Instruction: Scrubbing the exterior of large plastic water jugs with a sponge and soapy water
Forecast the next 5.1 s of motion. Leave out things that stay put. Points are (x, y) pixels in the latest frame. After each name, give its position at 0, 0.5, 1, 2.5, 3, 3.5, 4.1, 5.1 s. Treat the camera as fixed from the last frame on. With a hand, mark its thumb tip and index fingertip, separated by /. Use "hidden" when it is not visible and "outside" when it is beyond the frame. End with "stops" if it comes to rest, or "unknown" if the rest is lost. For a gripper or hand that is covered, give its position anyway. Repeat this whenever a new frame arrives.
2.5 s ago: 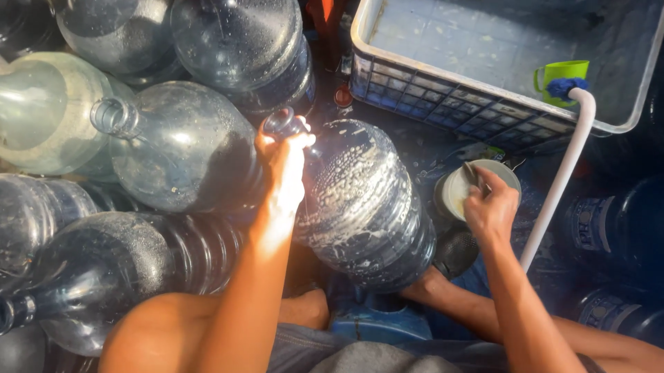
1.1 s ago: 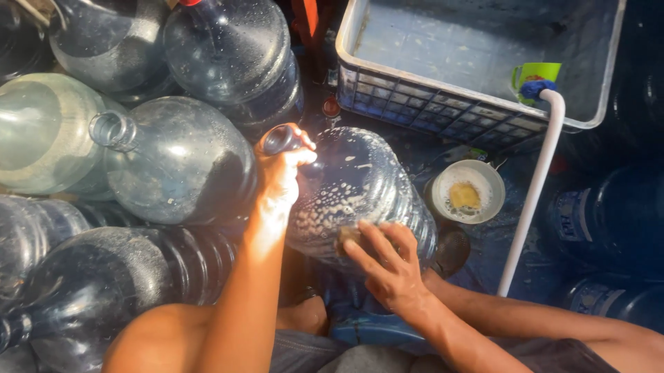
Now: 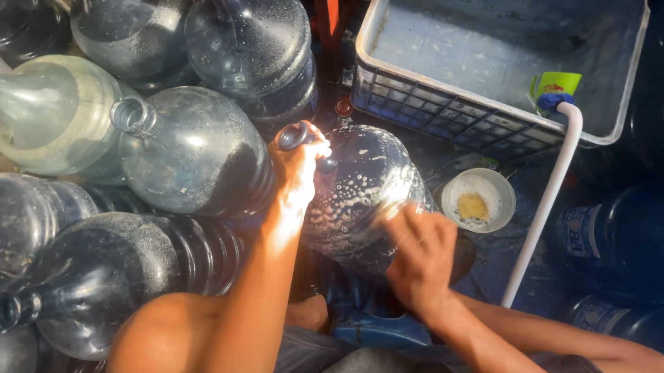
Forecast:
soapy blue water jug: (361, 197) (362, 201) (353, 210) (332, 205) (354, 208) (350, 203) (359, 203) (351, 215)
small brownish scrubbing sponge: (388, 212) (408, 165) (357, 202) hidden (378, 190) (375, 202) (350, 224) (406, 179)
left hand: (323, 146)/(315, 130) (335, 160)/(330, 140) (346, 171)/(342, 147) (292, 144)/(278, 129) (305, 139)/(288, 122) (292, 138)/(280, 125) (299, 133)/(286, 121) (319, 166)/(314, 141)
right hand: (395, 244)/(376, 209) (419, 201)/(399, 166) (387, 221)/(349, 194) (463, 175)/(462, 158) (394, 225)/(384, 192) (384, 227)/(370, 202) (370, 248)/(355, 229) (408, 209)/(400, 180)

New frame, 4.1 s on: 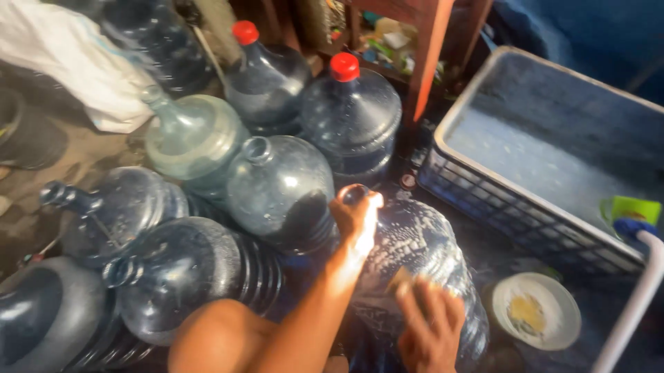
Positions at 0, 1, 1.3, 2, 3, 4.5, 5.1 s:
soapy blue water jug: (410, 267) (404, 275) (405, 270) (407, 284) (396, 268) (406, 269) (400, 264)
small brownish scrubbing sponge: (403, 282) (461, 255) (454, 267) (458, 247) (433, 276) (521, 272) (419, 313)
left hand: (373, 195)/(364, 184) (385, 226)/(386, 205) (387, 223)/(384, 204) (386, 237)/(393, 220) (375, 227)/(374, 209) (350, 197)/(343, 197) (352, 195)/(344, 189)
right hand: (415, 310)/(407, 287) (457, 283)/(456, 255) (455, 296)/(443, 266) (463, 284)/(446, 239) (447, 294)/(439, 266) (511, 290)/(520, 263) (431, 331)/(425, 302)

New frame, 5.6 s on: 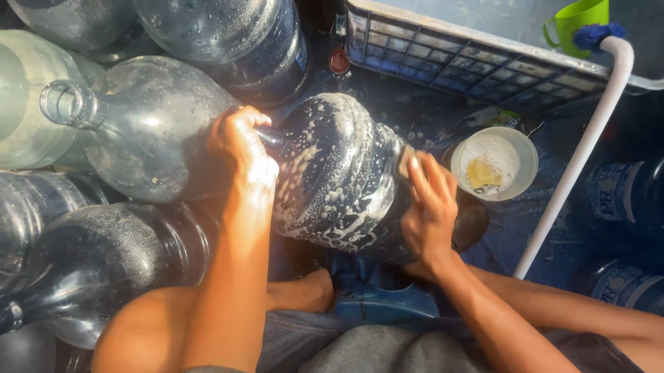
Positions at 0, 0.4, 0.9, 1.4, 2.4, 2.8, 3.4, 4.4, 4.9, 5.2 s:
soapy blue water jug: (340, 174) (342, 174) (350, 170) (346, 175) (344, 184) (356, 164) (342, 175) (346, 174) (342, 174) (338, 172)
small brownish scrubbing sponge: (407, 162) (395, 160) (346, 212) (391, 193) (407, 176) (469, 158) (409, 145) (412, 166) (388, 171) (384, 158)
left hand: (253, 119)/(253, 118) (261, 118)/(246, 111) (271, 113)/(249, 105) (264, 117)/(251, 110) (268, 126)/(242, 118) (294, 103)/(265, 99) (257, 113)/(247, 120) (266, 104)/(263, 105) (269, 109)/(251, 102) (256, 114)/(237, 108)
right hand: (405, 197)/(392, 175) (397, 193)/(385, 170) (375, 224)/(357, 204) (396, 212)/(378, 192) (412, 208)/(412, 173) (471, 172)/(471, 160) (408, 183)/(399, 155) (412, 196)/(404, 166) (395, 206)/(391, 175) (396, 191)/(385, 166)

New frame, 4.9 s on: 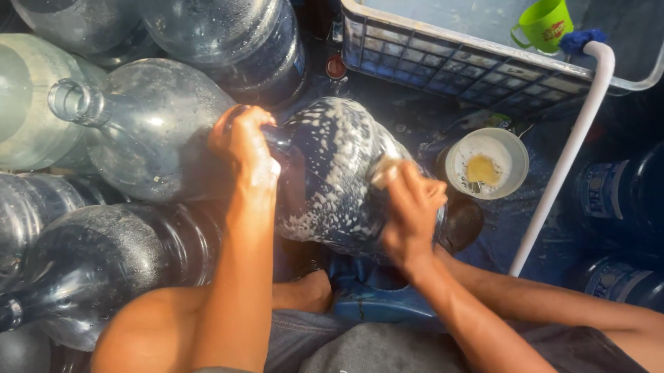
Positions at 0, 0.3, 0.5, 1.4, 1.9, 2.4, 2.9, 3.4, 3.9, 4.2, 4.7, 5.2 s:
soapy blue water jug: (337, 176) (333, 174) (339, 172) (336, 185) (343, 202) (346, 189) (339, 176) (340, 168) (339, 180) (335, 185) stops
small brownish scrubbing sponge: (383, 172) (378, 160) (372, 209) (383, 143) (378, 137) (412, 154) (465, 164) (411, 157) (404, 154) (409, 186) (405, 197) (416, 199)
left hand: (264, 112)/(246, 105) (251, 117)/(232, 112) (250, 122)/(235, 117) (266, 127)/(250, 116) (288, 141)/(275, 125) (266, 113)/(241, 109) (265, 113)/(241, 107) (259, 121)/(241, 119) (273, 118)/(255, 109) (278, 127)/(252, 118) (274, 127)/(252, 115) (280, 156)/(258, 128)
right hand: (390, 207)/(386, 176) (391, 192)/(379, 167) (377, 225)/(366, 204) (373, 160)/(375, 145) (384, 153)/(375, 149) (424, 169)/(416, 140) (469, 184)/(470, 165) (399, 189)/(412, 162) (397, 175)/(406, 155) (393, 203)/(405, 183) (391, 212)/(404, 188) (411, 218)/(421, 190)

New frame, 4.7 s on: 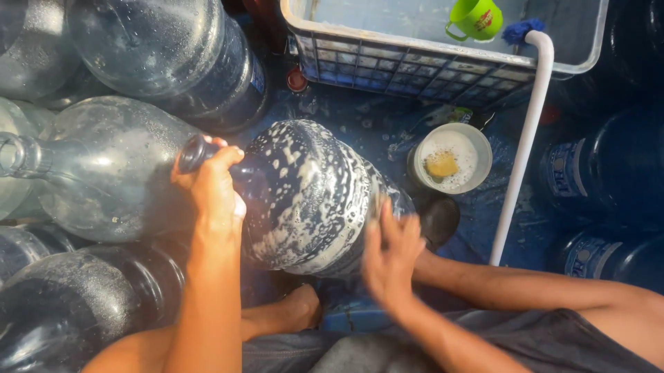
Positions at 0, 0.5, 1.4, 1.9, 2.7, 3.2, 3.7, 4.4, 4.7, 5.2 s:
soapy blue water jug: (311, 199) (309, 204) (306, 213) (313, 196) (312, 195) (310, 201) (316, 182) (316, 187) (312, 188) (311, 198)
small brownish scrubbing sponge: (381, 205) (392, 206) (375, 193) (400, 179) (354, 200) (380, 181) (363, 222) (352, 230) (341, 232) (360, 206)
left hand: (237, 148)/(212, 139) (246, 178)/(220, 151) (244, 157)/(217, 141) (244, 178)/(218, 153) (240, 158)/(213, 143) (242, 167)/(216, 149) (238, 146)/(209, 130) (235, 153)/(209, 139) (231, 154)/(204, 139) (238, 156)/(215, 143)
right hand: (369, 222)/(379, 197) (390, 226)/(396, 197) (384, 216)/(381, 189) (401, 199)/(403, 169) (368, 218)/(365, 188) (387, 216)/(374, 190) (383, 232)/(367, 210) (362, 239)/(351, 217) (357, 239)/(342, 221) (364, 223)/(349, 202)

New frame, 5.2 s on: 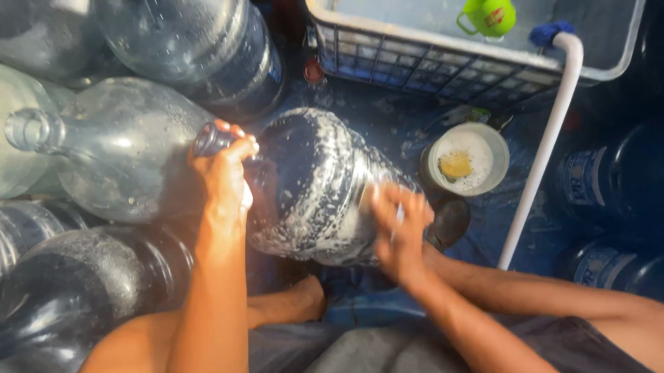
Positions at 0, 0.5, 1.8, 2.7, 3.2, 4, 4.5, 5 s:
soapy blue water jug: (322, 188) (318, 196) (334, 166) (340, 166) (331, 163) (327, 191) (322, 196) (341, 196)
small brownish scrubbing sponge: (370, 198) (389, 167) (404, 189) (391, 215) (382, 166) (410, 191) (390, 173) (461, 141)
left hand: (251, 144)/(229, 129) (252, 168)/(225, 139) (268, 133)/(230, 116) (249, 137)/(228, 123) (256, 133)/(227, 124) (264, 159)/(235, 140) (261, 169)/(235, 146) (257, 215)/(239, 181)
right hand: (373, 215)/(359, 193) (400, 187)/(388, 160) (384, 210)/(401, 180) (380, 228)/(401, 196) (362, 191)/(372, 162) (410, 211)/(414, 182) (395, 204)/(396, 174) (461, 165)/(462, 141)

